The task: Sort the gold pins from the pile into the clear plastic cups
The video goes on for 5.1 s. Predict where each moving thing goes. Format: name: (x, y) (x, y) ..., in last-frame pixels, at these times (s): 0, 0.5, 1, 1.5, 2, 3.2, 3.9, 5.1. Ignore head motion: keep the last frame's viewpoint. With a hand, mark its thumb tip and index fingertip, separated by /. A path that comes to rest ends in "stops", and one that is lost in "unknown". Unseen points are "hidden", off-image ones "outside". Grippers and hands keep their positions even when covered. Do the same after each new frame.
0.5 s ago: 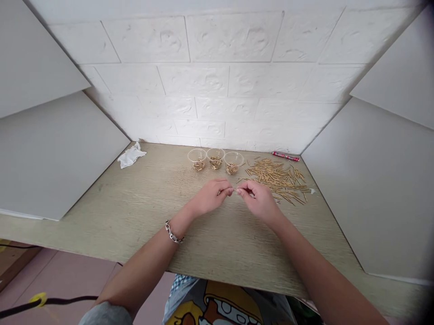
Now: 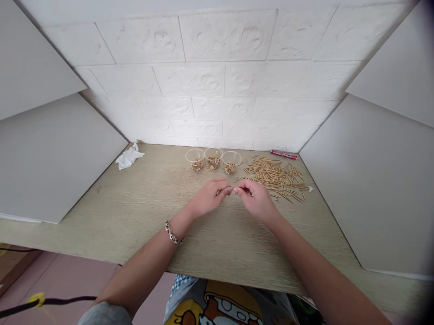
left hand: (233, 188)/(230, 198) (229, 178)/(229, 189) (236, 184)/(235, 198) (230, 194)/(232, 193) (229, 196)/(230, 196) (232, 184)/(231, 186) (230, 194)/(231, 195) (229, 181)/(230, 185)

